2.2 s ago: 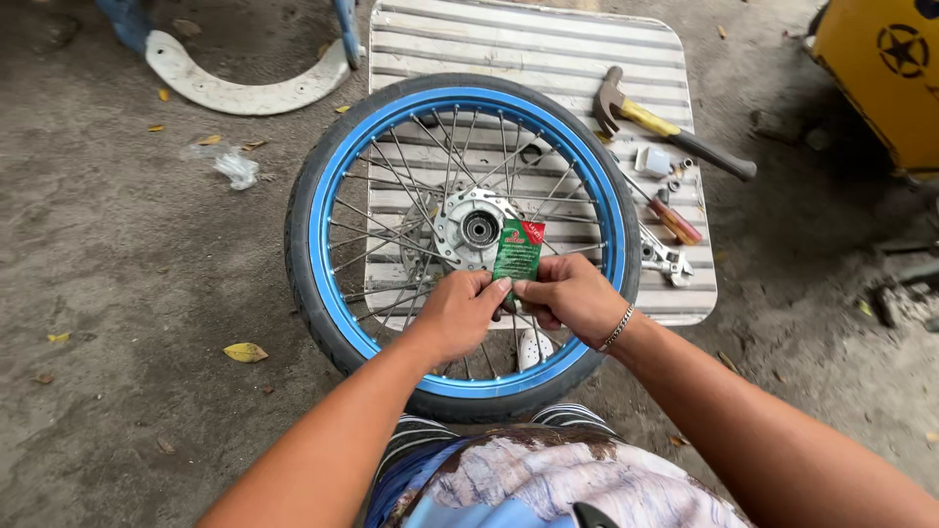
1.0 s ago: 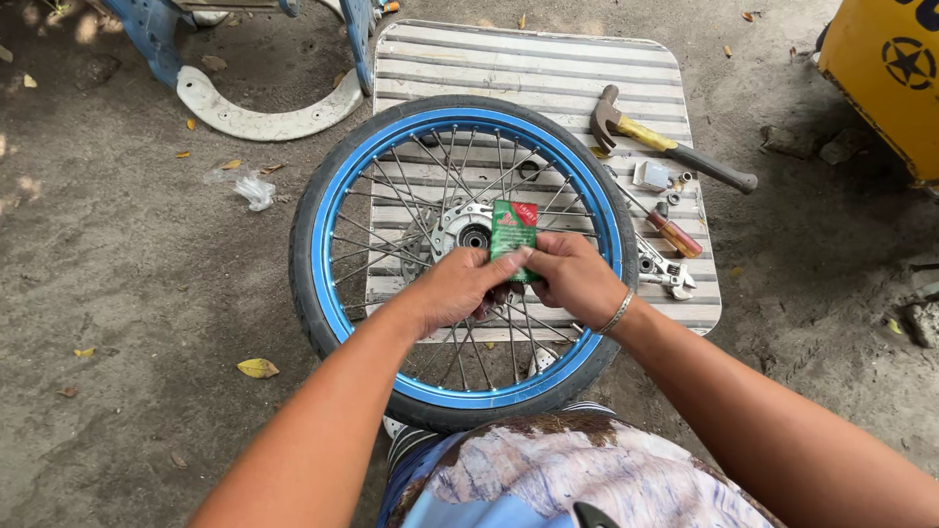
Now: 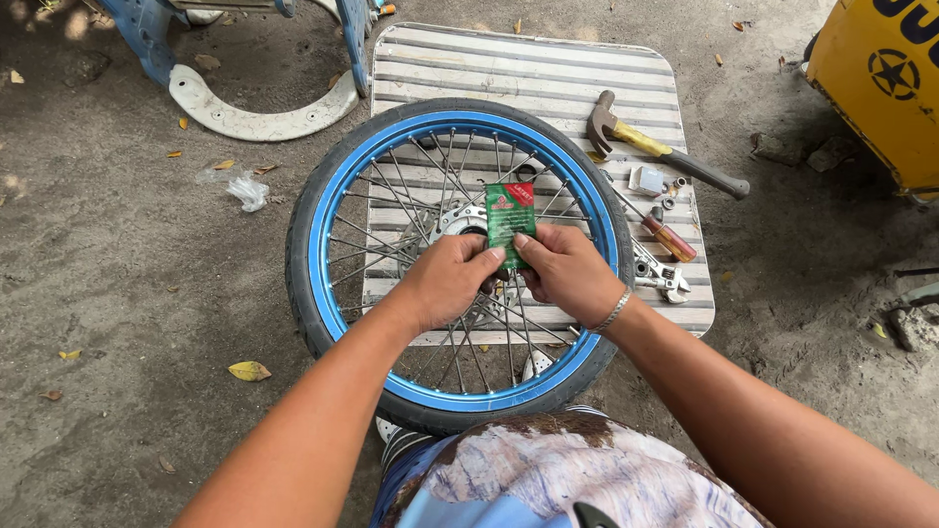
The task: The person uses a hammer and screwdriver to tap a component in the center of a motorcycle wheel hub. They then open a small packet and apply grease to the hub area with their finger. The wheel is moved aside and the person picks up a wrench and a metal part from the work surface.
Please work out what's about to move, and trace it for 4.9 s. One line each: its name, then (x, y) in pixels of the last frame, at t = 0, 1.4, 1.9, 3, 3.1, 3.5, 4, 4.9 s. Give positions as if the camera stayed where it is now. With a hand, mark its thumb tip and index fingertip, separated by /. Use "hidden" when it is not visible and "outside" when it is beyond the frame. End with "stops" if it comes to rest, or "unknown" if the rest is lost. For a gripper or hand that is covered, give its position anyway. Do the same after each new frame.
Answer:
green and red grease packet: (509, 221) (510, 264) (513, 279) (496, 271) (497, 267) (502, 264) (507, 265) (506, 274)
left hand: (504, 249)/(504, 271) (508, 271)/(505, 306) (510, 283)/(510, 308) (506, 274)/(502, 293) (508, 268)/(505, 288) (502, 261)/(507, 282) (501, 258)/(502, 277) (510, 278)/(504, 287)
right hand: (516, 237)/(507, 256) (515, 273)/(513, 286) (519, 285)/(518, 291) (505, 268)/(507, 278) (507, 264)/(508, 275) (509, 270)/(516, 271) (513, 269)/(516, 269) (513, 268)/(517, 278)

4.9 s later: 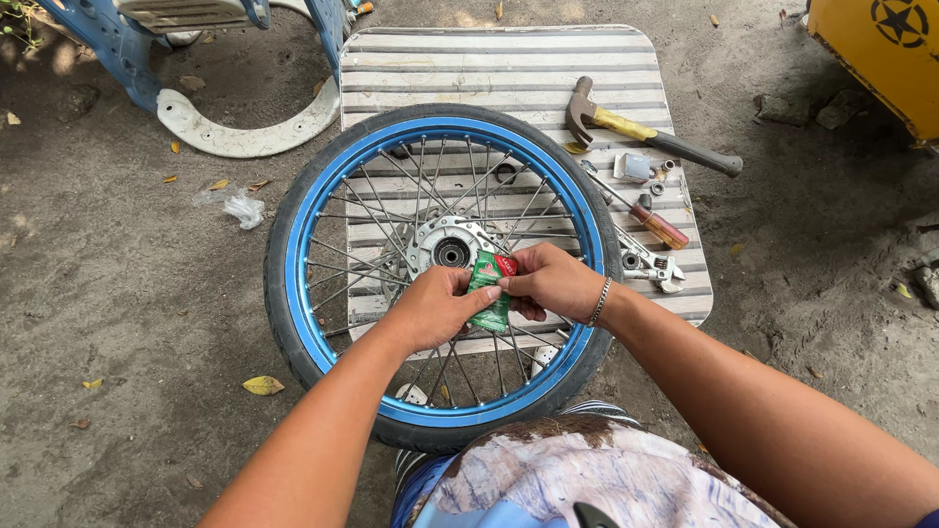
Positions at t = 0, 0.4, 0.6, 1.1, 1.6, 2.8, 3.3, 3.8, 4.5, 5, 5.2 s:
green and red grease packet: (491, 289) (486, 293) (487, 293) (490, 289) (491, 288) (470, 284) (465, 269) (462, 265) (476, 258) (481, 248) (466, 247)
left hand: (496, 295)/(492, 302) (493, 295)/(494, 300) (493, 294)/(488, 303) (491, 288)/(491, 297) (486, 286)/(486, 294) (464, 272)/(474, 288) (462, 263)/(476, 285) (461, 259)/(474, 282) (469, 263)/(488, 276) (475, 299)/(488, 313) (467, 312)/(480, 326)
right hand: (499, 283)/(503, 292) (497, 283)/(500, 297) (496, 282)/(501, 296) (497, 287)/(495, 292) (495, 287)/(497, 291) (471, 275)/(475, 284) (470, 264)/(475, 275) (468, 262)/(475, 276) (471, 237)/(464, 248) (474, 244)/(481, 263) (459, 239)/(489, 258)

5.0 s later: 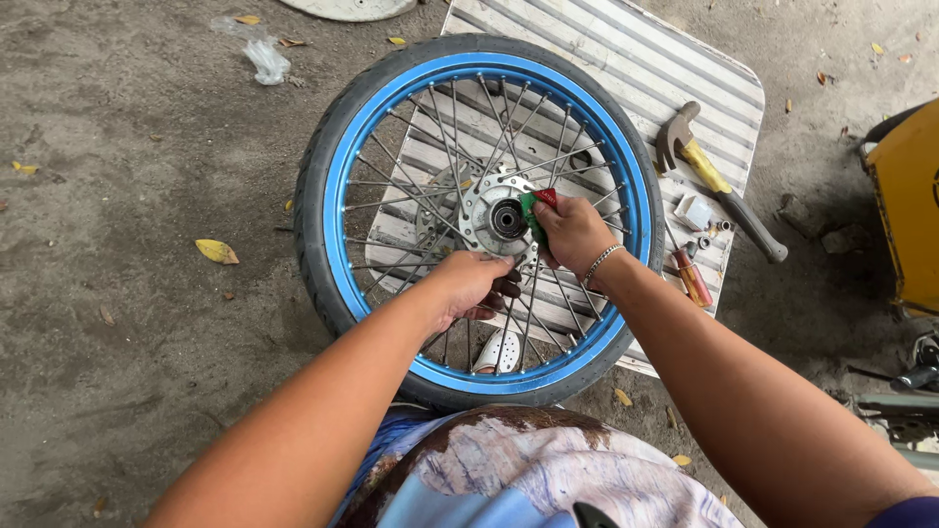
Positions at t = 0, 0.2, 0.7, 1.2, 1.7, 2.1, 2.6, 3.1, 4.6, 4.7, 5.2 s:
green and red grease packet: (538, 214) (524, 206) (512, 200) (509, 202) (515, 203) (519, 204) (526, 206) (525, 206) (520, 218) stops
left hand: (512, 261)/(516, 279) (499, 269)/(504, 288) (490, 274)/(496, 292) (486, 277)/(490, 297) stops
right hand: (535, 207)/(531, 229) (524, 195)/(539, 227) (514, 191)/(529, 212) (511, 191)/(528, 214) (516, 198)/(530, 215) (520, 205)/(532, 218) (531, 212)/(542, 223) (528, 199)/(541, 220) (522, 222)/(534, 238) stops

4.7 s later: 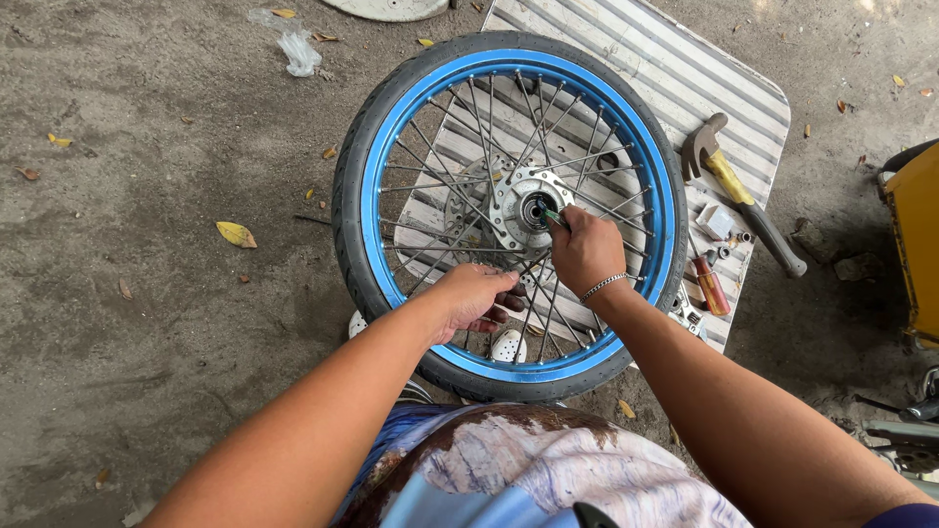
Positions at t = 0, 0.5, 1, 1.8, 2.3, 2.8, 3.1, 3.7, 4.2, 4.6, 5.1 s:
green and red grease packet: (553, 217) (555, 212) (550, 209) (546, 210) (551, 207) (551, 208) (551, 206) (550, 199) (552, 202) (578, 186) (531, 265)
left hand: (516, 276)/(518, 293) (514, 277)/(518, 296) (513, 276)/(516, 297) (508, 275)/(511, 294) (508, 276)/(511, 295) (508, 278)/(510, 294) (505, 278)/(509, 296) (504, 279)/(508, 298) (503, 277)/(508, 297) (504, 275)/(510, 294) (528, 263)/(523, 265)
right hand: (554, 220)/(563, 235) (553, 215)/(564, 235) (547, 210)/(560, 231) (543, 213)/(555, 227) (543, 209)/(556, 227) (542, 213)/(556, 220) (543, 207)/(554, 217) (550, 203)/(561, 205) (551, 207)/(564, 208) (581, 196)/(586, 201) (552, 251)/(545, 248)

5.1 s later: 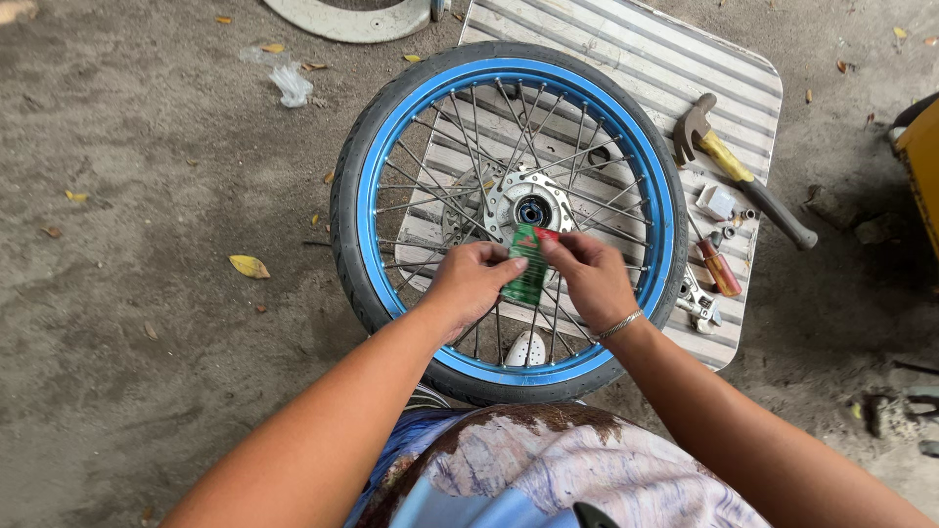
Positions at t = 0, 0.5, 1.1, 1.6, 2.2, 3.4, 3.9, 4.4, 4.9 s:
green and red grease packet: (527, 264) (499, 256) (492, 259) (495, 260) (494, 262) (492, 268) stops
left hand: (523, 262)/(519, 265) (491, 253)/(493, 265) (486, 256)/(486, 267) (487, 256)/(487, 269) (486, 257)/(484, 271) (483, 263)/(485, 277) stops
right hand: (546, 247)/(540, 246) (576, 246)/(549, 215) (571, 249)/(543, 210) (566, 242)/(542, 205) (550, 244)/(527, 209) (544, 237)/(527, 208) (544, 241)/(524, 219) stops

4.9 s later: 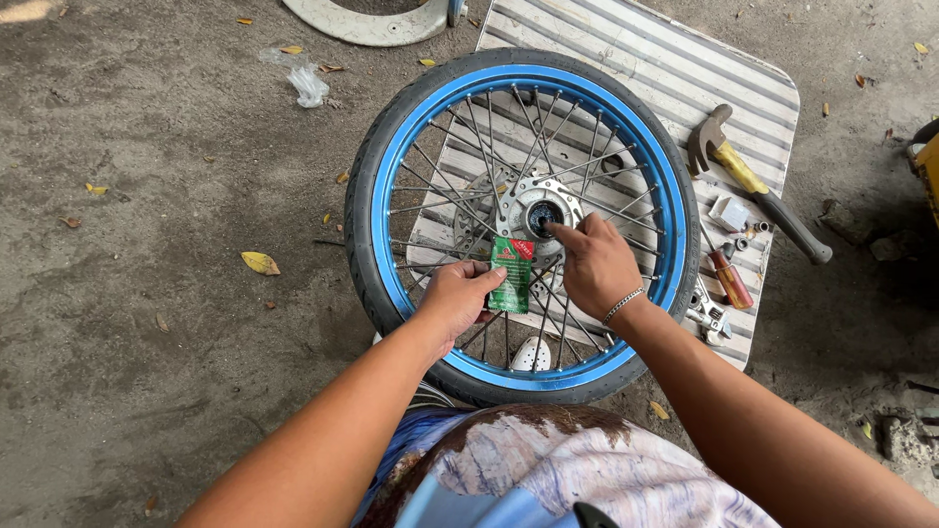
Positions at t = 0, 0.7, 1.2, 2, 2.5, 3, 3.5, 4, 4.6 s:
right hand: (569, 244)/(548, 223) (581, 249)/(554, 224) (577, 247)/(547, 228) (587, 239)/(561, 222) (585, 250)/(556, 227) (575, 244)/(549, 219) (588, 227)/(567, 210) (582, 247)/(552, 215) (590, 253)/(560, 217)

